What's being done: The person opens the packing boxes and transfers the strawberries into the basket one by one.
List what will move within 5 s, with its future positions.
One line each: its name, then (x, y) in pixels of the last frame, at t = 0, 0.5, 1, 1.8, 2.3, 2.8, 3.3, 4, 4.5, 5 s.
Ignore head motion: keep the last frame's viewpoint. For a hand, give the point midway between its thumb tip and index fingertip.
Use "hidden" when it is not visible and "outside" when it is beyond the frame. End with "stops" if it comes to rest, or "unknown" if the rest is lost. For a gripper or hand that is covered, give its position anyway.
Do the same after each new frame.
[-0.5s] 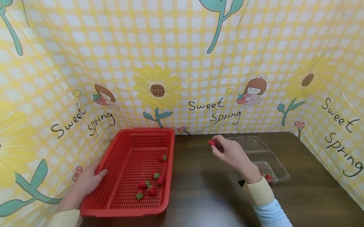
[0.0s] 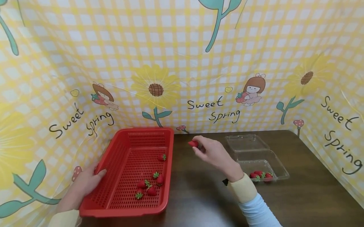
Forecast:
red strawberry with green leaves: (193, 144) (177, 149) (162, 149) (144, 161) (144, 167) (143, 173) stops
right hand: (187, 146) (169, 149) (157, 150) (138, 161) (140, 168) (142, 170) (141, 157) (164, 148) (192, 146) (214, 152)

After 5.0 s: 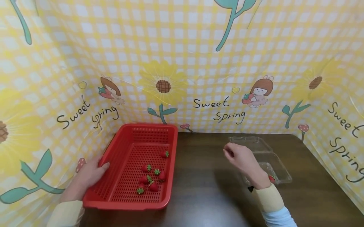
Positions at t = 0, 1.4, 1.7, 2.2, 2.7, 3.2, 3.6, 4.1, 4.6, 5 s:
red strawberry with green leaves: (256, 178) (256, 178) (256, 178) (253, 174) (252, 171) (250, 160) (243, 151) (229, 149) (203, 146) (186, 145)
right hand: (218, 152) (246, 169) (247, 171) (244, 172) (243, 170) (242, 161) (233, 152) (218, 148) (194, 147) (176, 145)

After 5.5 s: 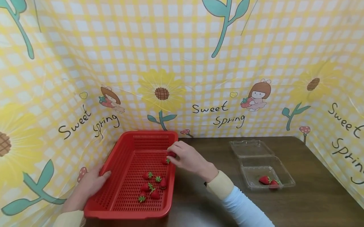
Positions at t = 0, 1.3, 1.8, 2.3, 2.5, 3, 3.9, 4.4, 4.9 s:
red strawberry with green leaves: (171, 154) (150, 186) (154, 194) (158, 202) stops
right hand: (162, 155) (145, 184) (146, 187) (150, 179) (154, 176) (169, 169) (206, 162) (221, 159) (236, 160)

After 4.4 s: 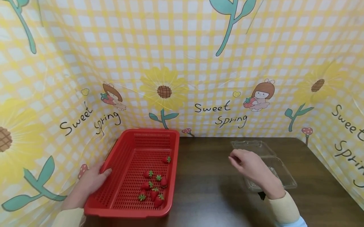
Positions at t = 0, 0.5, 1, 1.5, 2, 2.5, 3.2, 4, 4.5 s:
red strawberry with green leaves: (266, 181) (266, 181) (266, 181) (266, 181) (264, 177) (263, 176) (249, 152) (223, 144) (204, 146)
right hand: (223, 159) (237, 160) (250, 167) (255, 174) (257, 178) (255, 176) (237, 153) (210, 146) (192, 147)

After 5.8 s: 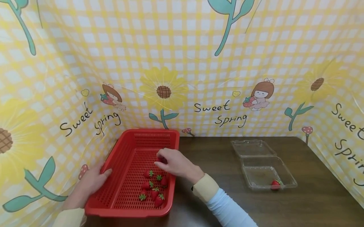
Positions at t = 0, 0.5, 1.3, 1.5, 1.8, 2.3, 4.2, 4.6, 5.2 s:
red strawberry with green leaves: (162, 160) (158, 164) hidden hidden hidden (162, 169) stops
right hand: (151, 161) (150, 167) (151, 168) (147, 169) (149, 168) (171, 154) unknown

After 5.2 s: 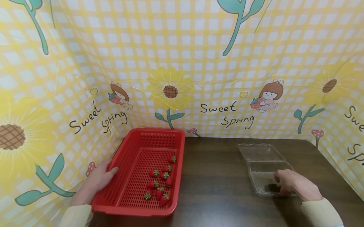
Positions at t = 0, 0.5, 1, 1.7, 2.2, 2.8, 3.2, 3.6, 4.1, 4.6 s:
red strawberry with green leaves: hidden hidden (281, 183) (263, 157) (239, 149) (204, 145) (182, 153) (165, 160) (157, 167) (156, 170)

